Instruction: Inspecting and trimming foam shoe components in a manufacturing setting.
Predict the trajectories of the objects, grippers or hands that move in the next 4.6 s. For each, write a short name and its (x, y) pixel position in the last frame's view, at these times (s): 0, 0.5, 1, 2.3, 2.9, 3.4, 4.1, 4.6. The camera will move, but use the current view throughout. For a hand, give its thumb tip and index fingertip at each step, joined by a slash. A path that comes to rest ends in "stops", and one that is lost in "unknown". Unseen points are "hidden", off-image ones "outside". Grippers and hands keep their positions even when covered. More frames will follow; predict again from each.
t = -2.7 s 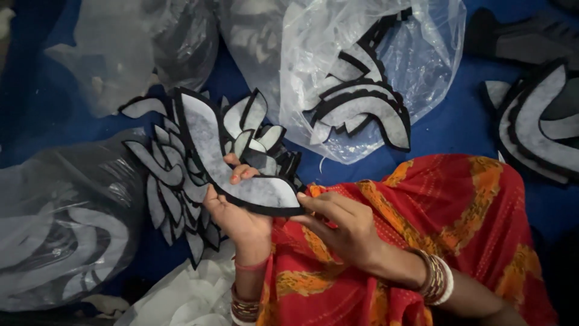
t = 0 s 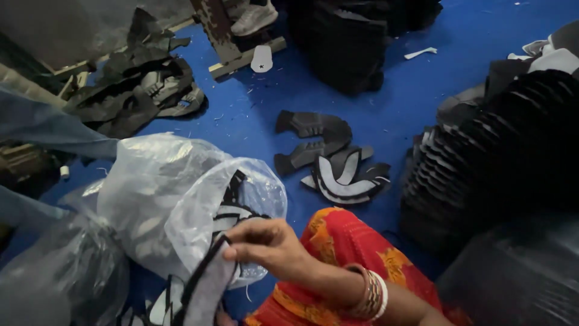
stack of curved grey and black foam pieces: (197, 294) hidden hidden outside outside outside outside outside
curved grey foam piece with black edge: (206, 290) (174, 277) (198, 287) (267, 313) outside outside outside outside
curved grey foam piece with black backing: (221, 258) (221, 258) (221, 258) (221, 258) (221, 258) (221, 258) (221, 258) (252, 241)
right hand: (234, 254)/(226, 244) (194, 213)/(188, 204) (222, 225)/(217, 218) (249, 247)/(245, 237) outside outside (231, 267)/(229, 255) (285, 241)/(284, 230)

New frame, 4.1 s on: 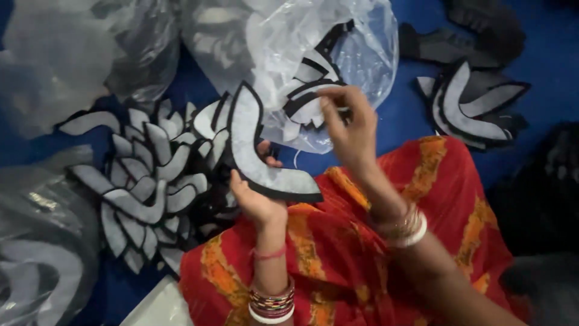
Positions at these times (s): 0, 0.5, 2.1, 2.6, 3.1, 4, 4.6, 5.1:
stack of curved grey and black foam pieces: (249, 168) (252, 163) hidden (260, 163) (272, 185) (256, 201) (261, 200) (263, 201)
curved grey foam piece with black backing: (312, 101) (343, 93) hidden (300, 184) (323, 203) (305, 206) (308, 207) (311, 209)
metal scissors with black handles: outside outside outside outside (537, 155) (312, 177) (315, 180) (317, 180)
right hand: (320, 108)/(322, 94) (365, 112)/(371, 99) (455, 212)/(448, 197) (401, 174)/(405, 164) (495, 189)/(497, 176) (332, 249)/(318, 239) (323, 240)/(316, 217) (325, 230)/(317, 205)

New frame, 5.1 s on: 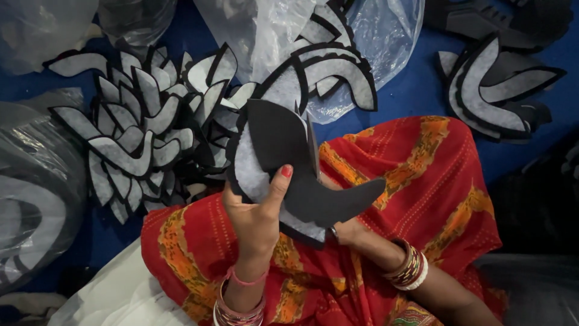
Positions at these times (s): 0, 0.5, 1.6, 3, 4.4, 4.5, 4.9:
stack of curved grey and black foam pieces: (250, 177) (249, 174) (253, 175) (244, 171) (222, 156) (233, 159) (233, 157)
curved grey foam piece with black backing: (303, 194) (304, 198) (301, 210) (287, 222) (267, 177) (274, 182) (271, 176)
metal scissors with black handles: (314, 161) (313, 164) (321, 179) (332, 193) (431, 108) stops
left hand: (286, 171)/(272, 153) (286, 173)/(274, 160) (288, 179)/(279, 165) (280, 183)/(274, 174) (251, 151)/(232, 132) (262, 154)/(246, 135) (249, 152)/(247, 139)
right hand: (318, 208)/(312, 181) (321, 219)/(313, 198) (319, 218)/(305, 201) (329, 231)/(336, 220) (463, 148)/(464, 136) (388, 167)/(393, 147) (292, 204)/(290, 158)

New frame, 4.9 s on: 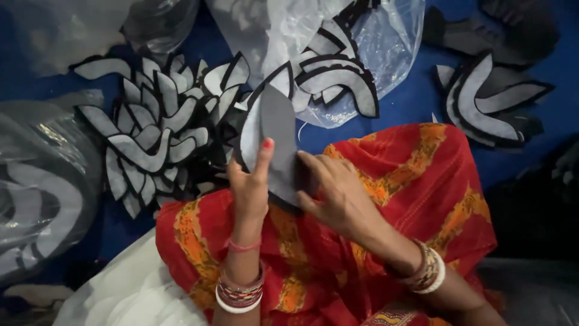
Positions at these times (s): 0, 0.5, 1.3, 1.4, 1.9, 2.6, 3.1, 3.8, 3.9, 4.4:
stack of curved grey and black foam pieces: (251, 149) (283, 160) (261, 151) (259, 152) (266, 153) (225, 160) (220, 163) (262, 162) (263, 161) (267, 155)
curved grey foam piece with black backing: (285, 168) (326, 185) (273, 140) (273, 141) (280, 145) (230, 156) (225, 159) (264, 160) (264, 159) (273, 148)
left hand: (267, 145)/(264, 134) (232, 141)/(295, 141) (233, 143)/(281, 136) (233, 145)/(281, 136) (247, 149)/(285, 136) (213, 153)/(233, 133) (212, 158)/(227, 142) (244, 158)/(281, 138) (245, 158)/(282, 139) (247, 155)/(265, 146)
right hand: (303, 195)/(304, 151) (346, 163)/(316, 158) (290, 188)/(299, 161) (293, 185)/(299, 164) (299, 182)/(301, 169) (290, 203)/(291, 169) (292, 207)/(297, 178) (318, 91)/(307, 80) (319, 92)/(307, 81) (312, 91)/(325, 61)

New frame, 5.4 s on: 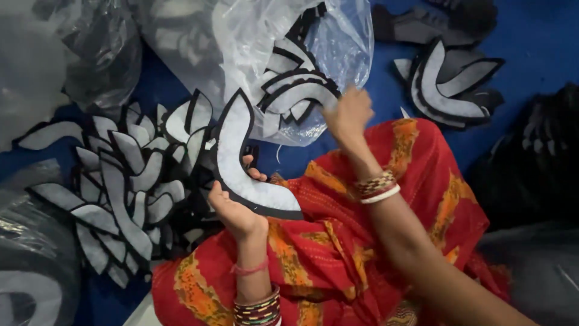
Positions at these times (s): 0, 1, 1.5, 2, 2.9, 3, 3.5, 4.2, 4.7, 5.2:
stack of curved grey and black foam pieces: (233, 177) (260, 182) (261, 185) (226, 178) (198, 189) (197, 189) (196, 188) (200, 190) (201, 190) (202, 195)
curved grey foam piece with black edge: (311, 91) (273, 160) (274, 163) (238, 162) (202, 180) (202, 181) (200, 180) (201, 183) (202, 183) (203, 188)
left hand: (214, 180)/(234, 154) (237, 168)/(265, 158) (243, 167)/(275, 161) (214, 169)/(245, 158) (185, 182)/(202, 163) (185, 183)/(202, 163) (186, 184)/(202, 167) (192, 184)/(207, 167) (189, 186)/(205, 165) (192, 186)/(206, 171)
right hand: (322, 106)/(345, 86) (292, 111)/(290, 103) (297, 112)/(295, 104) (282, 156)/(286, 143) (274, 215)/(269, 187) (274, 215)/(269, 187) (275, 223)/(269, 187) (272, 228)/(268, 183) (273, 230)/(271, 184) (278, 233)/(272, 186)

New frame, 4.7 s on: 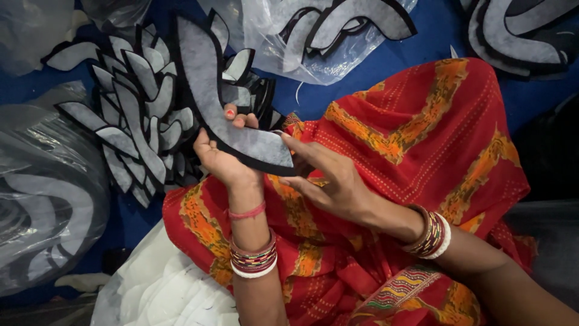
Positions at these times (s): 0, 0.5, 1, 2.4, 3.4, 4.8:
stack of curved grey and black foam pieces: (215, 134) (215, 140) (220, 137) (229, 140) (264, 157) (258, 135)
curved grey foam piece with black edge: (221, 128) (221, 133) (224, 130) (236, 134) (272, 147) outside
left hand: (203, 129)/(219, 108) (204, 129)/(219, 113) (201, 131)/(226, 113) (212, 144)/(245, 127) (239, 150)/(282, 115) (230, 122)/(266, 107)
right hand: (286, 183)/(286, 133) (291, 188)/(287, 136) (294, 183)/(287, 132) (273, 83)/(263, 45) (310, 60)/(305, 61) outside

